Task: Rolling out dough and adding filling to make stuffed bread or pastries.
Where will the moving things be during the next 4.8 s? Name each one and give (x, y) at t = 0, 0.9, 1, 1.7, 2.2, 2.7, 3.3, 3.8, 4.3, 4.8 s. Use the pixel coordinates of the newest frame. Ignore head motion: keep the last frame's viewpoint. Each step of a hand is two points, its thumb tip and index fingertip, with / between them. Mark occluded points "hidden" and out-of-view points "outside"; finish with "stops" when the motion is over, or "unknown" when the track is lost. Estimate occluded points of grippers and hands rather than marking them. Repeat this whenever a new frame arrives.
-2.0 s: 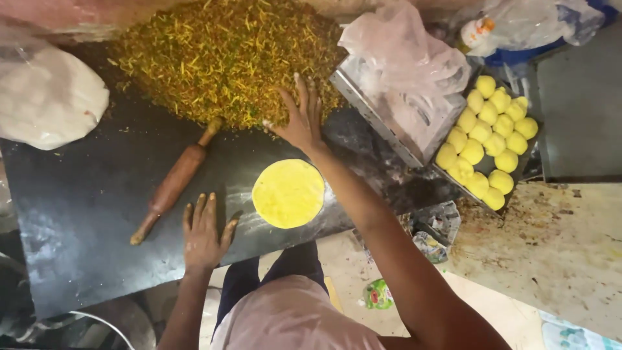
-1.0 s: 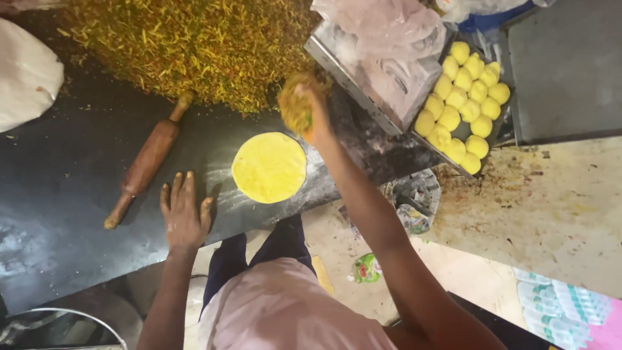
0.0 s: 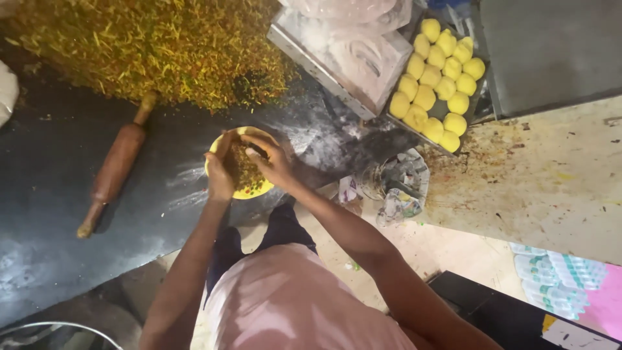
handful of shredded filling: (246, 167) (238, 159) (238, 159) (239, 158) (234, 156) (235, 159) (232, 157) (232, 159) (233, 162) (237, 170)
left hand: (211, 154)/(233, 131) outside (140, 6)/outside (212, 164)/(210, 165) (197, 159)/(198, 155) (229, 155)/(226, 149) (229, 157)/(228, 149) (226, 156)/(225, 150) (226, 153)/(220, 147) (229, 155)/(227, 149)
right hand: (246, 154)/(243, 136) (182, 22)/(184, 2) (210, 75)/(210, 51) (261, 143)/(262, 137) (267, 150)/(270, 145) (238, 159)/(235, 148) (234, 133)/(220, 125) (242, 123)/(224, 132) (226, 137)/(219, 141) (237, 131)/(224, 131)

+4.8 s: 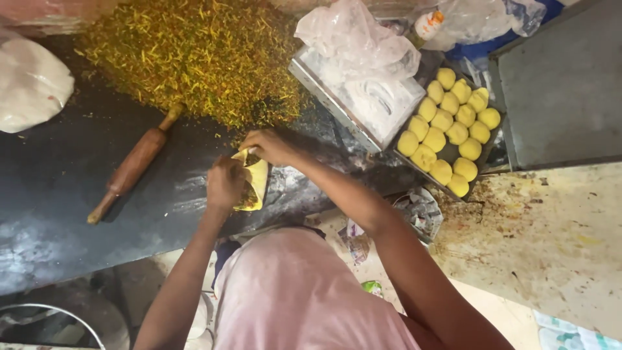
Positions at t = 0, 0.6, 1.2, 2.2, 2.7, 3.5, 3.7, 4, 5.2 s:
yellow dough disc: (251, 180) (254, 183) (254, 188) (253, 191) (261, 193) (240, 200) (230, 202) (230, 198) (233, 206)
handful of shredded filling: (247, 187) (250, 192) (249, 199) (251, 201) (261, 203) (253, 197) (247, 194) (237, 189) hidden
left hand: (242, 171)/(240, 165) (248, 171)/(249, 164) (251, 171)/(255, 167) (252, 169)/(253, 166) (264, 169)/(260, 146) (230, 210)/(215, 185) (229, 209)/(199, 193) (225, 208)/(213, 186) (233, 204)/(229, 182)
right hand: (253, 150)/(241, 148) (268, 151)/(253, 148) (273, 176)/(257, 171) (257, 171)/(252, 160) (254, 178)/(259, 170) (223, 190)/(216, 190) (218, 203)/(212, 209) (242, 178)/(237, 173) (250, 195)/(237, 189)

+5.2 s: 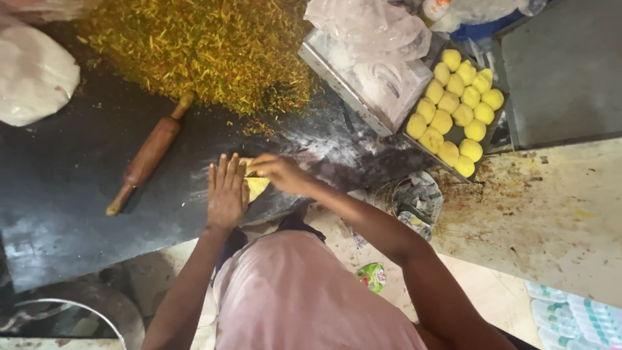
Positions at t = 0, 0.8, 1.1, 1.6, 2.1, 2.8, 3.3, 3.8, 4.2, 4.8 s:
left hand: (245, 183)/(240, 160) (244, 182)/(244, 164) (245, 184)/(248, 165) (246, 183)/(247, 167) (241, 180)/(243, 164) (231, 176)/(209, 153) (228, 190)/(203, 166) (190, 189)/(187, 164) (184, 189)/(175, 163) (196, 192)/(181, 166)
right hand: (261, 174)/(247, 168) (267, 169)/(256, 162) (263, 188)/(249, 176) (264, 179)/(263, 170) (252, 180)/(247, 152) (248, 178)/(241, 173) (241, 181)/(236, 176) (239, 187)/(234, 173) (241, 176)/(238, 174) (237, 173)/(233, 162)

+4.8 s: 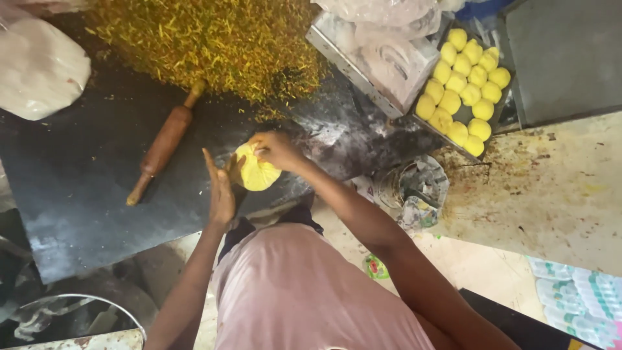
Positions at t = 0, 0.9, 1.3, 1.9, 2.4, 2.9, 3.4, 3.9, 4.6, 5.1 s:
yellow dough disc: (257, 166) (215, 185) (192, 214) (211, 198) (230, 182) (239, 177) (331, 141) (323, 135) stops
left hand: (219, 173)/(201, 150) (186, 186)/(207, 167) (156, 241)/(178, 215) unknown
right hand: (255, 156)/(250, 146) (265, 185)/(279, 153) (280, 97)/(304, 84) (395, 67)/(401, 55) (408, 64)/(402, 56) (336, 140)/(336, 127) (339, 140)/(346, 116) (321, 107)/(338, 79) (336, 82)/(361, 52) (333, 115)/(347, 86)

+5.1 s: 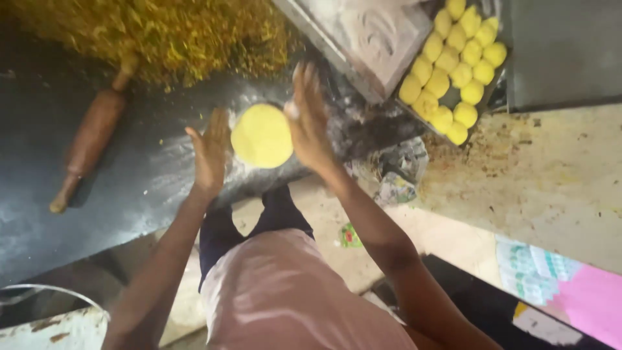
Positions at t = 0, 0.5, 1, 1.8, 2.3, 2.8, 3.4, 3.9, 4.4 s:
yellow dough disc: (262, 136) (272, 135) (275, 139) (269, 141) (274, 139) (270, 141) (274, 148) (269, 139) (269, 141)
left hand: (191, 137)/(217, 114) (208, 159)/(232, 132) (200, 117)/(230, 105) (206, 145)/(230, 118) (211, 163)/(235, 139) (196, 127)/(227, 111) (209, 172)/(235, 150) (212, 154)/(226, 135) (190, 143)/(225, 131)
right hand: (279, 113)/(296, 78) (246, 104)/(263, 70) (303, 94)/(335, 59) (258, 108)/(278, 78) (258, 96)/(286, 62) (294, 123)/(313, 95) (265, 104)/(291, 68) (288, 125)/(297, 104) (257, 84)/(280, 47)

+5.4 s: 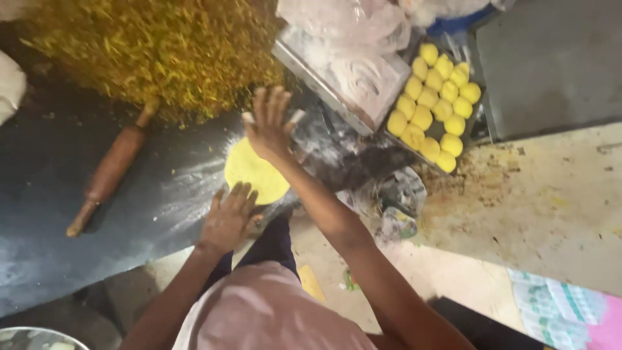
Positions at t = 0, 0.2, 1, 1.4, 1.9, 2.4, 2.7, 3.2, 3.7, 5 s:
yellow dough disc: (259, 170) (259, 169) (258, 167) (263, 158) (267, 173) stops
left hand: (257, 218)/(254, 192) (254, 218)/(251, 191) (256, 223)/(256, 191) (257, 218)/(255, 193) (200, 285)/(178, 279) outside outside outside (106, 320)/(108, 304) unknown
right hand: (246, 119)/(259, 91) (250, 136)/(263, 107) (255, 123)/(266, 96) (242, 144)/(247, 111) (309, 115)/(293, 127) (287, 137)/(297, 103) (297, 128)/(307, 100) (299, 141)/(309, 115) (243, 122)/(253, 96) (264, 130)/(262, 101)

